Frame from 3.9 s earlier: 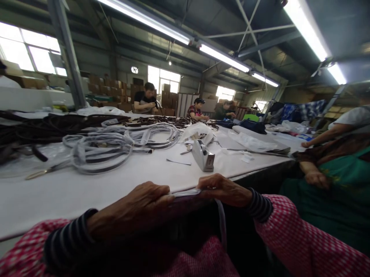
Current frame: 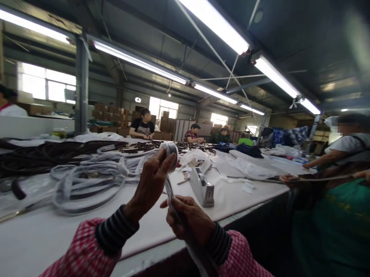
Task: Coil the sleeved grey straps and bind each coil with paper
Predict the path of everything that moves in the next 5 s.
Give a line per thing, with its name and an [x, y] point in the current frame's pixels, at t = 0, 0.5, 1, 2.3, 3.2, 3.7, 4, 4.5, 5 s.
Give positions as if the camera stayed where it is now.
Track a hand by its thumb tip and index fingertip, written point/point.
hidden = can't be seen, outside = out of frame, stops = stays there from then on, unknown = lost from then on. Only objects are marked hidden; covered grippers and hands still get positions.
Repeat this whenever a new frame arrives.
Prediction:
sleeved grey strap: [170, 156] [179, 207] [171, 232] [151, 203] [154, 218] [155, 217] [157, 207] [157, 209] [149, 200]
left hand: [176, 155]/[177, 162] [184, 227]/[187, 227] unknown
right hand: [174, 196]/[164, 205] [189, 239]/[184, 232] [179, 228]/[182, 231] [161, 208]/[157, 203] [159, 234]/[157, 219] [161, 228]/[157, 214] [152, 228]/[153, 215] [158, 221]/[158, 215] [178, 194]/[179, 197]

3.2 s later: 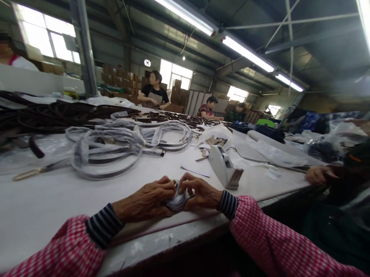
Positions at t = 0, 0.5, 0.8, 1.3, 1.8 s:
sleeved grey strap: [177, 197] [177, 194] [177, 183] [179, 186] [169, 175]
right hand: [183, 212]/[180, 197] [184, 206]/[179, 191] [173, 203]/[174, 191] [180, 198]/[180, 192] [198, 171]/[198, 174]

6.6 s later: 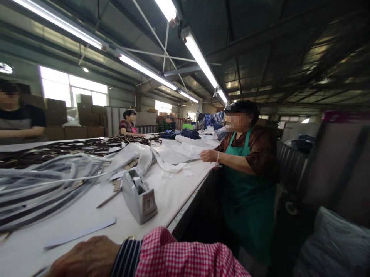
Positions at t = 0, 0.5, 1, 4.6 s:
right hand: outside outside outside [149, 200]/[155, 203]

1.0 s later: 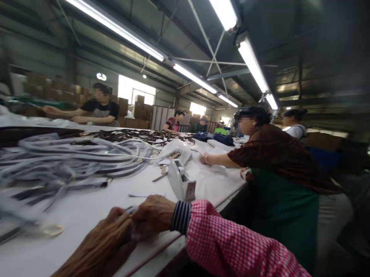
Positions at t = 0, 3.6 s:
sleeved grey strap: [131, 222] [127, 207]
left hand: [132, 235]/[133, 235] [126, 211]/[124, 213]
right hand: [134, 235]/[137, 231] [195, 187]/[197, 191]

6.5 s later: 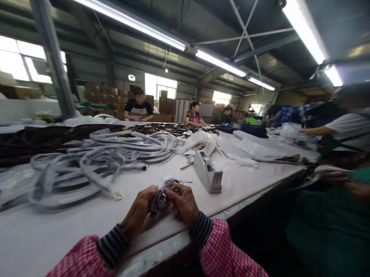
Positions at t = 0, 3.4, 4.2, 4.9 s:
sleeved grey strap: [95, 168] [168, 207] hidden outside
left hand: [158, 186]/[161, 200] [167, 194]/[171, 198] unknown

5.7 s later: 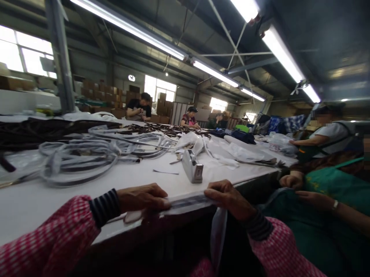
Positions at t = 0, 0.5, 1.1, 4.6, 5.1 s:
sleeved grey strap: [188, 203] [184, 194] [180, 192] [189, 204] [187, 206]
left hand: [174, 205]/[164, 216] [175, 192]/[167, 205] [181, 190]/[174, 202] unknown
right hand: [203, 193]/[212, 203] [197, 185]/[208, 195] [185, 192]/[191, 200] [336, 156]/[324, 167] [233, 198]/[226, 194]

